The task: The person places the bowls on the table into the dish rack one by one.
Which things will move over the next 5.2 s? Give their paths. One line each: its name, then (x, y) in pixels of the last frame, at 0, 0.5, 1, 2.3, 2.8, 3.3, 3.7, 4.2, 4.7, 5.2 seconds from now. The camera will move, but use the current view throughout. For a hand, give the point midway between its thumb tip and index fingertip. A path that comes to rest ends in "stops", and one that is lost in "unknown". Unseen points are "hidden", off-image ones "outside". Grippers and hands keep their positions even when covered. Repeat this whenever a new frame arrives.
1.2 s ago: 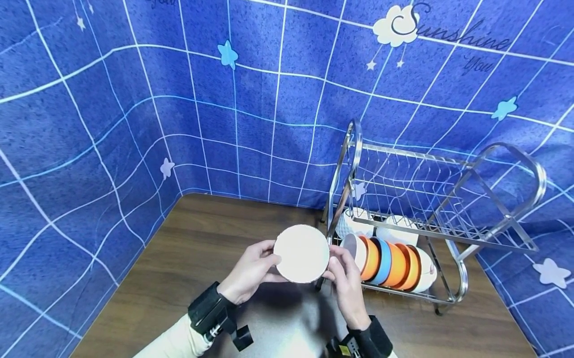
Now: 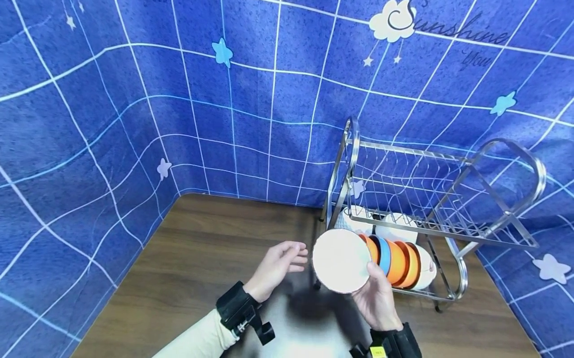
white bowl with floral pattern: (342, 261) (385, 256) (414, 255) (462, 263) (445, 262) (432, 265) stops
left hand: (297, 247) (317, 259) (320, 262) stops
right hand: (355, 251) (402, 253) (428, 259) (455, 271) (434, 265) (424, 265) (425, 264) (426, 265) (430, 265) (436, 268)

